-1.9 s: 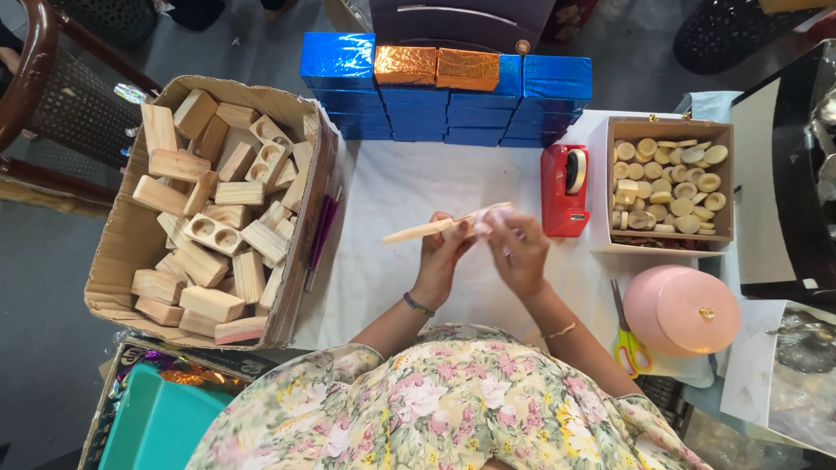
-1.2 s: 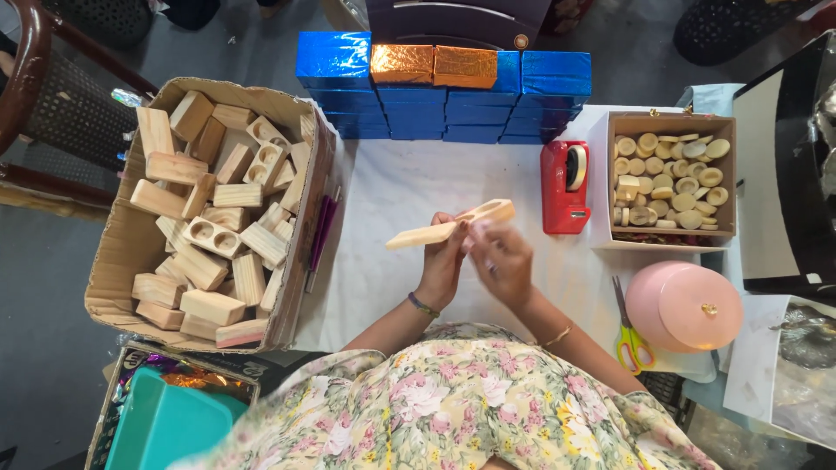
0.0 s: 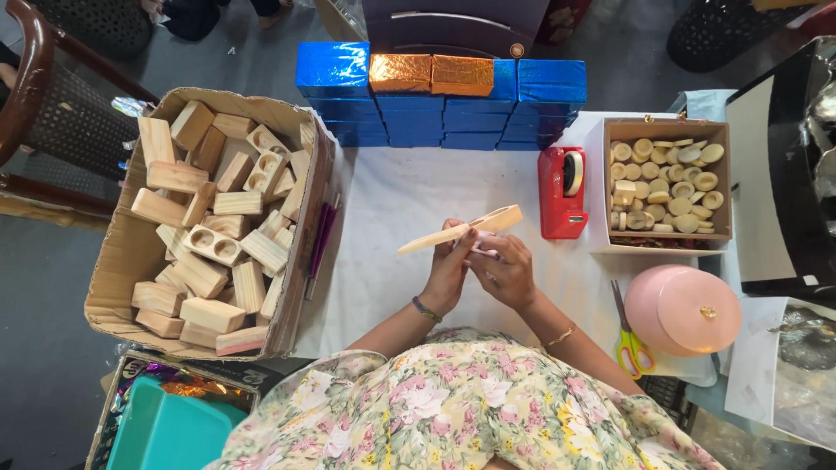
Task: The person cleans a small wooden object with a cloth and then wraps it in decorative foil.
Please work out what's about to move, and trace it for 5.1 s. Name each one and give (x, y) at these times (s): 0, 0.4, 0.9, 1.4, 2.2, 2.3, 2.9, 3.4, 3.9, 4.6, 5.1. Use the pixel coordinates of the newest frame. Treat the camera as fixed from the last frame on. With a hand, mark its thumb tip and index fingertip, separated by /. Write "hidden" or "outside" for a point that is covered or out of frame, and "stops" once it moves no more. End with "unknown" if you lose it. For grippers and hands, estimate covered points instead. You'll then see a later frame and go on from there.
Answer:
small wooden box with swivel lid: (481, 225) (492, 218) (491, 210) (478, 216) (467, 239) (468, 245) (477, 244) (480, 245) (446, 229) (476, 236) (455, 233)
pale pink cloth: (483, 244) (479, 241) (469, 227) (475, 217) (475, 232) (484, 224) (502, 214) (511, 215) (462, 268) (473, 301) (464, 278)
left hand: (469, 231)/(468, 233) (459, 223)/(478, 217) (459, 229)/(479, 220) (462, 231)/(482, 225) (456, 233)/(485, 230) (457, 235)/(483, 229) (461, 240)/(483, 236) (469, 246)/(483, 243) (457, 221)/(452, 216) (493, 247)/(467, 229) (476, 230)/(461, 237)
right hand: (469, 262)/(469, 256) (473, 252)/(466, 242) (471, 248)/(474, 215) (484, 231)/(482, 199) (476, 240)/(473, 220) (491, 231)/(484, 215) (510, 217)/(505, 210) (511, 211)/(504, 212) (459, 270)/(454, 255) (468, 264)/(461, 253) (465, 266)/(457, 253)

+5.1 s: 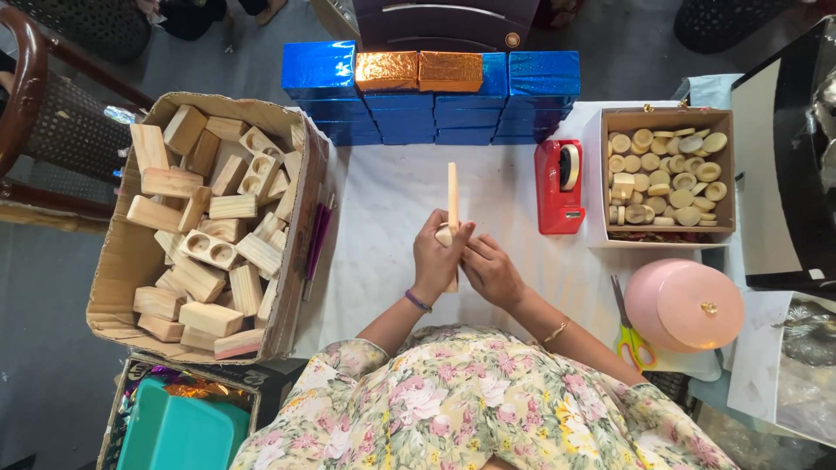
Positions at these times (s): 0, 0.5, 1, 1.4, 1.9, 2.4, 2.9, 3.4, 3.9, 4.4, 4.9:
small wooden box with swivel lid: (452, 227) (437, 219) (453, 220) (429, 234) (438, 210) (440, 228) stops
pale pink cloth: (462, 272) (450, 247) (465, 298) (484, 273) (517, 278) (551, 261) stops
left hand: (473, 223)/(459, 230) (433, 198)/(443, 207) (478, 220)/(453, 211) (428, 202)/(418, 208) (420, 225)/(417, 226) (420, 231)/(388, 219) (618, 432)/(688, 411) (619, 462)/(659, 468) (440, 224)/(443, 206) (405, 289)/(362, 255) (406, 289)/(363, 257)
right hand: (463, 260)/(455, 247) (459, 253)/(455, 239) (459, 266)/(453, 261) (483, 259)/(475, 261) (520, 265)/(518, 262) (566, 235)/(576, 218) (656, 192)/(680, 173) (656, 180)/(667, 173) (663, 166)/(670, 165) (661, 168)/(665, 150) (516, 227)/(517, 209)

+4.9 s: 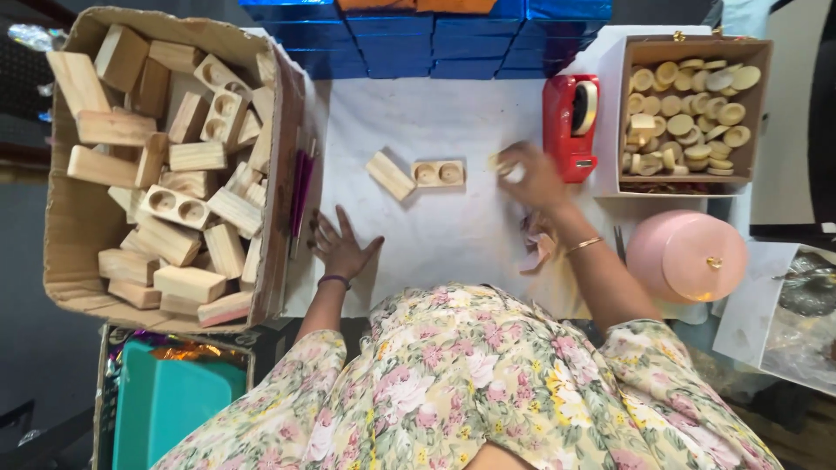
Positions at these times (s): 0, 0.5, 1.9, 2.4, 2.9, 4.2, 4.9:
round wooden cap: (511, 171) (444, 173) hidden hidden hidden hidden hidden
round wooden cap: (498, 163) hidden (417, 172) (420, 174) (422, 174) (431, 172) hidden
left hand: (384, 240)/(336, 206) (382, 239)/(334, 205) (383, 238)/(334, 206) (382, 238)/(334, 205) (382, 238)/(335, 205) (395, 188)/(386, 170) (427, 203)/(424, 167)
right hand: (502, 178)/(503, 159) (458, 198)/(451, 167) (417, 187)/(419, 169) (419, 194)/(424, 169) (424, 190)/(430, 179) (429, 194)/(438, 154) (438, 207)/(437, 157)

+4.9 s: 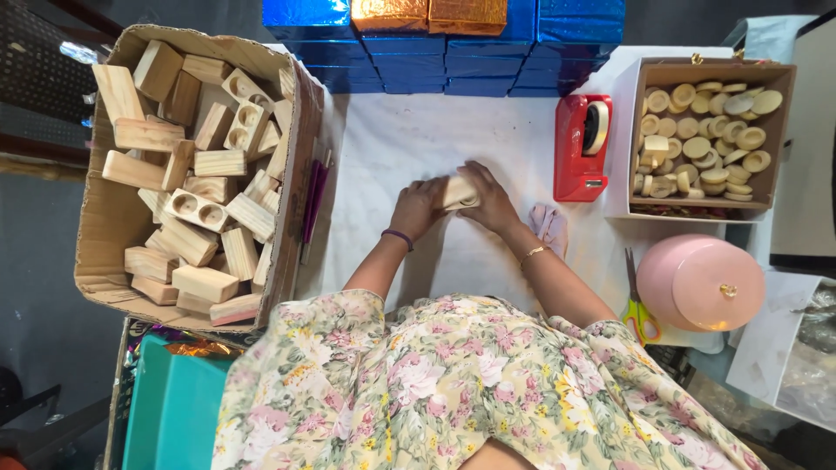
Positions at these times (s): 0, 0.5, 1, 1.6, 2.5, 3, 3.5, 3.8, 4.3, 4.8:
small wooden box with swivel lid: (458, 192) (461, 197) (450, 200) (452, 198) (468, 204) hidden hidden hidden (472, 203) (457, 195)
purple and silver foil sheet: hidden hidden (307, 195) (323, 169) (411, 189) (437, 209) (440, 215) (429, 207) (417, 194) (455, 196)
left hand: (446, 213)/(445, 177) (440, 211)/(447, 180) (396, 264)/(378, 233) (327, 193)/(330, 192) (391, 177)/(401, 181) (426, 202)/(439, 208) (429, 228)/(389, 179) (396, 209)/(384, 192) (441, 228)/(418, 187) (471, 238)/(456, 196)
right hand: (457, 217)/(458, 168) (460, 215)/(460, 182) (458, 219)/(462, 185) (463, 229)/(464, 203) (475, 223)/(486, 185) (459, 196)/(465, 165) (458, 201)/(467, 176) (456, 201)/(467, 179) (478, 224)/(487, 190) (467, 217)/(474, 182)

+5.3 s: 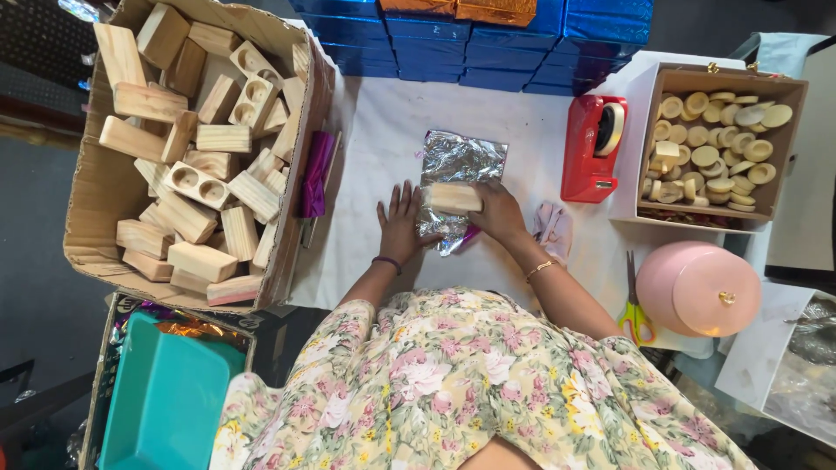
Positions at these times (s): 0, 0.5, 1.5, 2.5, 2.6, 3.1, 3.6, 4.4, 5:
purple and silver foil sheet: (460, 183) (462, 190) (462, 174) (464, 175) (464, 176) (464, 175) (460, 172) (460, 171) (465, 166)
left hand: (443, 239)/(415, 187) (441, 266)/(434, 205) (439, 184)/(432, 167) (460, 169)/(452, 174) (458, 168)/(453, 172) (455, 177)/(452, 169) (455, 173)/(456, 171) (462, 184)/(453, 160) (460, 203)/(434, 139)
right hand: (470, 213)/(470, 184) (473, 238)/(478, 202) (483, 192)/(488, 188) (485, 192)/(490, 189) (485, 192)/(490, 190) (489, 190)/(495, 182) (461, 181)/(465, 177) (465, 181)/(467, 176) (461, 190)/(452, 198)

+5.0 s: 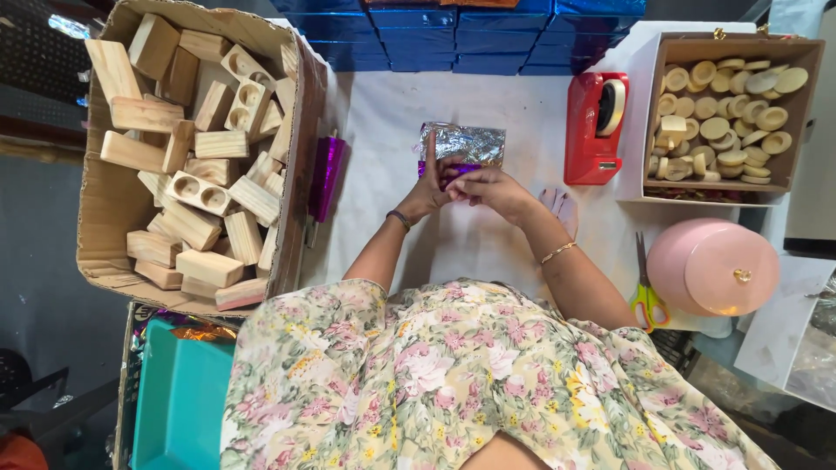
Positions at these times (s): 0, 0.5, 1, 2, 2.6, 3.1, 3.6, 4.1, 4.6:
left hand: (460, 195)/(431, 130) (458, 197)/(428, 132) (444, 182)/(428, 147) (446, 188)/(435, 150) (447, 200)/(453, 170) (444, 198)/(447, 178) (446, 203)/(447, 173) (423, 177)/(409, 156) (421, 161)/(411, 143)
right hand: (461, 182)/(452, 190) (461, 190)/(458, 191) (465, 186)/(474, 150) (471, 175)/(483, 141) (473, 174)/(484, 139) (466, 208)/(455, 151) stops

